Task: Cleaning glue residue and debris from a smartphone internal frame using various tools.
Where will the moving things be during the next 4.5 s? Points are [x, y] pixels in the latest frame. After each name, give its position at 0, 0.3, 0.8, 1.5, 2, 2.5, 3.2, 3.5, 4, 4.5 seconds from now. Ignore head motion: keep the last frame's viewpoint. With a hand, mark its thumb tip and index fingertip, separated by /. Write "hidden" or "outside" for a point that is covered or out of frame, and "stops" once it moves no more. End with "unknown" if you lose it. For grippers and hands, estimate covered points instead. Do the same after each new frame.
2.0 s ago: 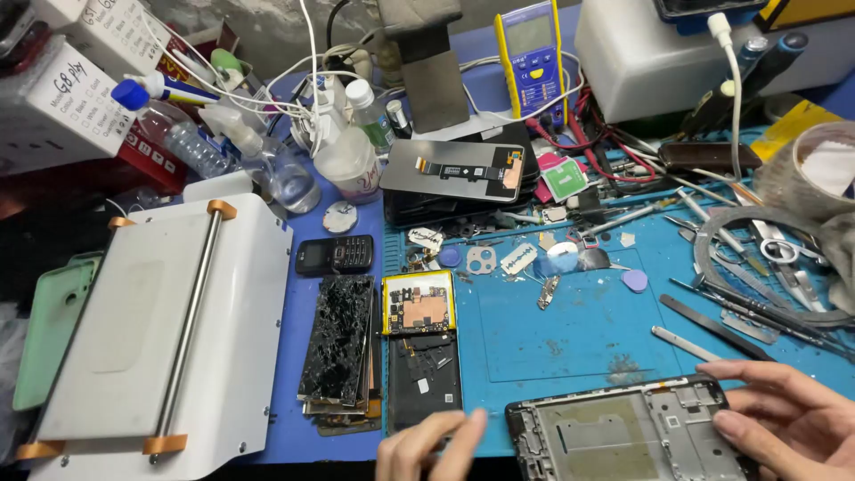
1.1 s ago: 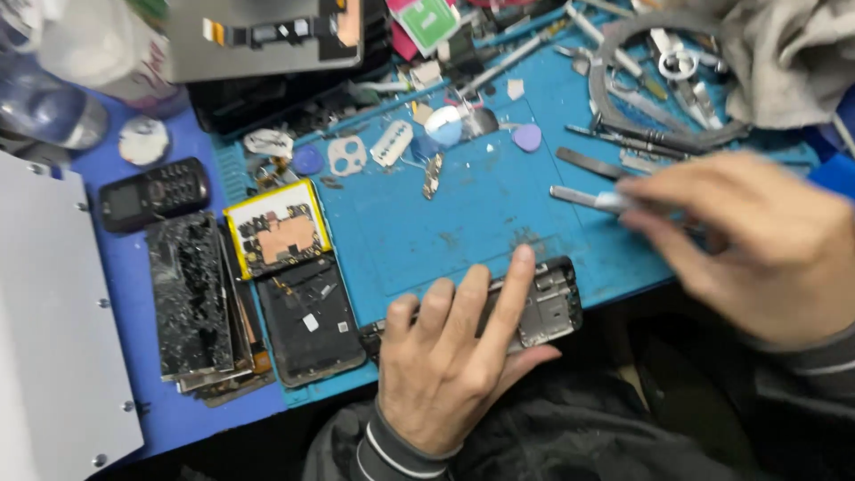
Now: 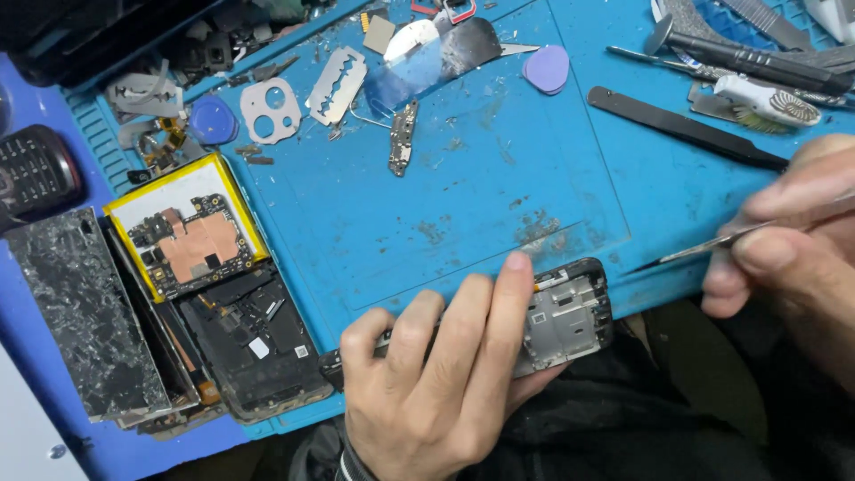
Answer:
smartphone internal frame: [470, 337] [467, 331] [455, 326] [452, 339] [453, 340] [446, 346] [448, 352] [442, 355] [444, 355] [452, 349]
silver metal scalpel: [761, 230] [728, 231] [733, 232] [706, 229] [719, 226] [714, 226] [697, 241] [685, 234] [656, 236] [639, 229]
left hand: [564, 329]/[514, 257] [553, 321]/[514, 255] [532, 308]/[509, 254] [504, 301]/[503, 254] [496, 306]/[502, 256] [497, 312]/[498, 299] [502, 325]/[506, 314] [488, 334]/[497, 329] [482, 338]/[492, 338] [488, 351]/[498, 348]
right hand: [766, 230]/[760, 182] [739, 230]/[752, 187] [736, 225]/[703, 235] [714, 210]/[696, 229] [733, 204]/[699, 219] [717, 201]/[683, 245] [673, 227]/[693, 195] [684, 205]/[680, 219] [664, 223]/[677, 182] [639, 225]/[662, 182]

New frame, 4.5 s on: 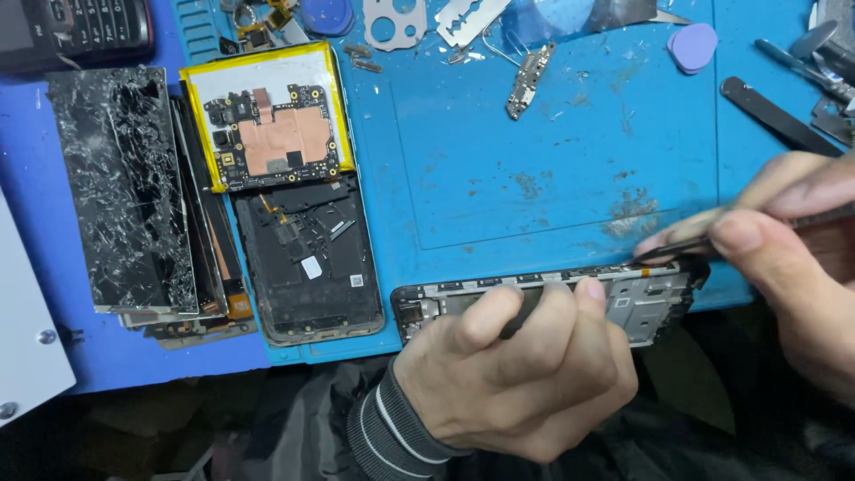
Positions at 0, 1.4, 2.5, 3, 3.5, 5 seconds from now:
silver metal scalpel: [761, 230] [775, 246] [769, 243] [771, 243] [763, 241] [775, 238]
left hand: [595, 321]/[607, 319] [583, 343]/[598, 321] stops
right hand: [737, 229]/[784, 190] [756, 236]/[741, 241] [755, 228]/[744, 239] [764, 230]/[751, 236] [759, 221]/[726, 237] [783, 223]/[744, 244]

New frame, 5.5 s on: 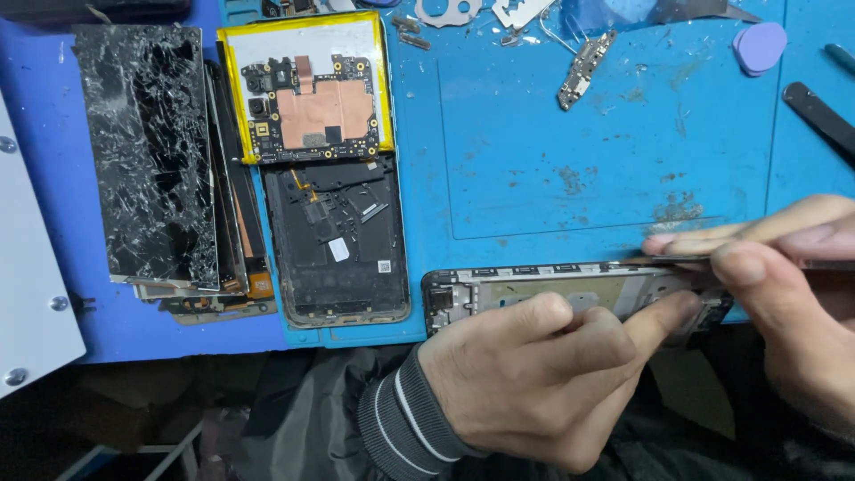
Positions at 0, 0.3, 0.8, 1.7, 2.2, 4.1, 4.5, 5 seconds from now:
smartphone internal frame: [584, 309] [582, 305] [589, 314] [586, 313] [587, 304] [604, 317] [600, 321] [617, 326]
silver metal scalpel: [761, 261] [752, 259] [779, 260] [671, 284] [498, 314] outside outside outside
left hand: [620, 339]/[640, 312] [624, 341]/[639, 313] [628, 337]/[637, 324] [630, 357]/[638, 336] [622, 365]/[625, 350] [660, 348]/[698, 320] [667, 351]/[702, 326] [663, 353]/[668, 342]
right hand: [746, 259]/[804, 227] [735, 238]/[697, 250] [801, 238]/[773, 247] [700, 258]/[701, 225] [596, 261]/[649, 213] outside outside outside

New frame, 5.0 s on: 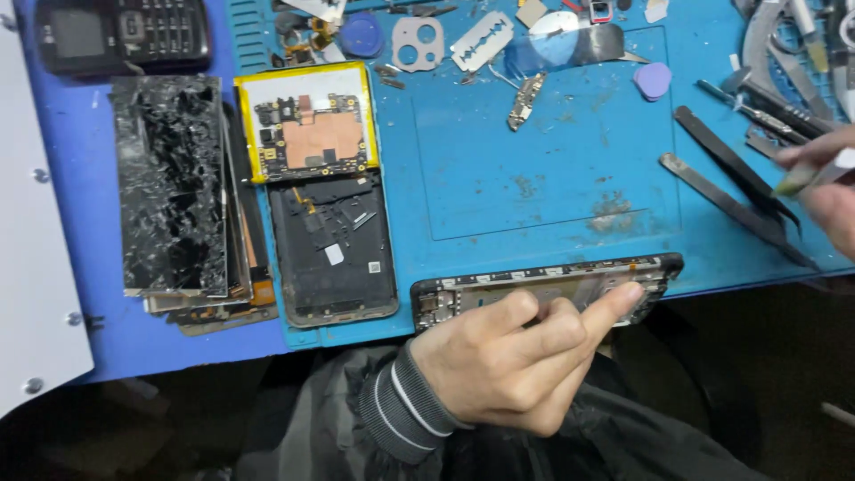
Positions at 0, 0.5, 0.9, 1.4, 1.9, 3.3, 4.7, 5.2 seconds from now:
smartphone internal frame: [545, 302] [538, 299] [534, 301] [530, 297] [529, 296] [525, 300] [539, 293] [571, 307]
white toothbrush: [831, 168] [732, 241] [721, 242] [720, 235] [674, 252] [592, 252] [483, 264] [677, 217]
left hand: [580, 317]/[585, 309] [577, 319]/[593, 300] [578, 318]/[602, 291] [582, 314]/[605, 282] [583, 313]/[605, 288] [585, 320]/[592, 302] [580, 328]/[582, 322] [603, 329]/[603, 323]
right hand: [788, 186]/[776, 175] [719, 262]/[744, 256] [721, 264]/[725, 239] [725, 255]/[708, 216] [732, 280]/[663, 243] [668, 275]/[578, 240] [510, 268]/[473, 273] unknown

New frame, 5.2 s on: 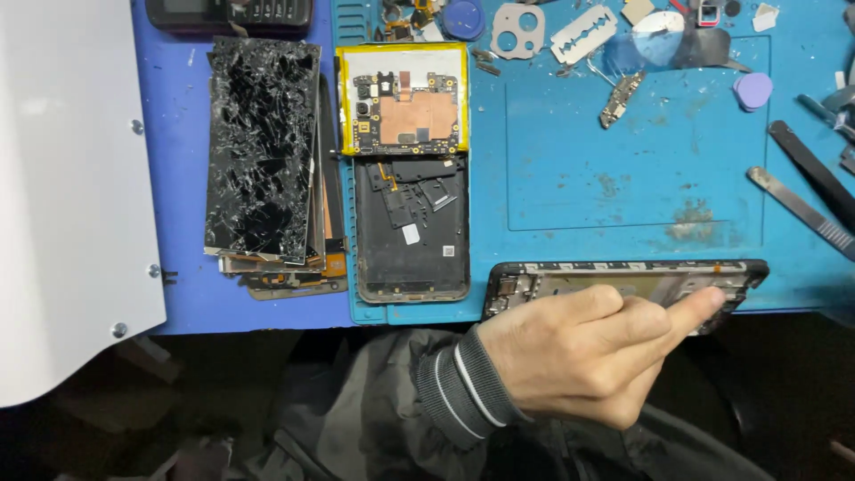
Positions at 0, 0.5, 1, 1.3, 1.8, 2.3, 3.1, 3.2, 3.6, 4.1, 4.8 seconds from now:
smartphone internal frame: [623, 299] [622, 300] [709, 375] [663, 359] [636, 333] [651, 339] [644, 337] [654, 338] [647, 337] [647, 339] [650, 347]
white toothbrush: [727, 231] [810, 225] [811, 244] [808, 248] [755, 284] [735, 281] [685, 268] [723, 274] [685, 203] [761, 251] [798, 195]
left hand: [655, 324]/[654, 319] [711, 343]/[751, 322] [728, 468]/[739, 473] [664, 408]/[671, 413] [646, 353]/[684, 354] [653, 348]/[689, 357] [656, 357]/[686, 357] [666, 353]/[700, 358] [661, 359]/[694, 358] [662, 353]/[693, 362] [670, 379]/[698, 370]

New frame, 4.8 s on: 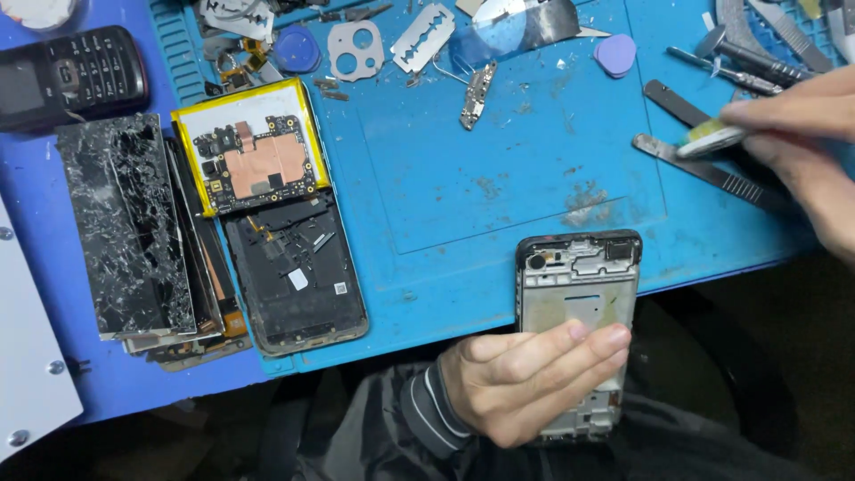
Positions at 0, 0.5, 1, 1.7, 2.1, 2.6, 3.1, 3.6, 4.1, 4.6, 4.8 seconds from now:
silver metal scalpel: [728, 182] [725, 165] [732, 122] [680, 141] [676, 128] [699, 131] [674, 126] [688, 120] [676, 126] [662, 134] [671, 132]
white toothbrush: [728, 135] [754, 102] hidden hidden hidden hidden hidden hidden hidden hidden hidden
left hand: [600, 360]/[623, 347] [604, 357]/[621, 344] [598, 346]/[625, 350] [590, 329]/[620, 342] [592, 327]/[618, 344] [597, 338]/[621, 350] [601, 344]/[622, 349] [598, 347]/[621, 349] stops
right hand: [769, 129]/[729, 106] [749, 192]/[743, 161] [718, 118]/[723, 74] [638, 189]/[642, 151] [644, 165]/[646, 124] [661, 146]/[653, 79] [635, 159]/[644, 89] [646, 153]/[657, 91] [641, 158]/[653, 94] [628, 169]/[651, 108] [632, 167]/[656, 105]

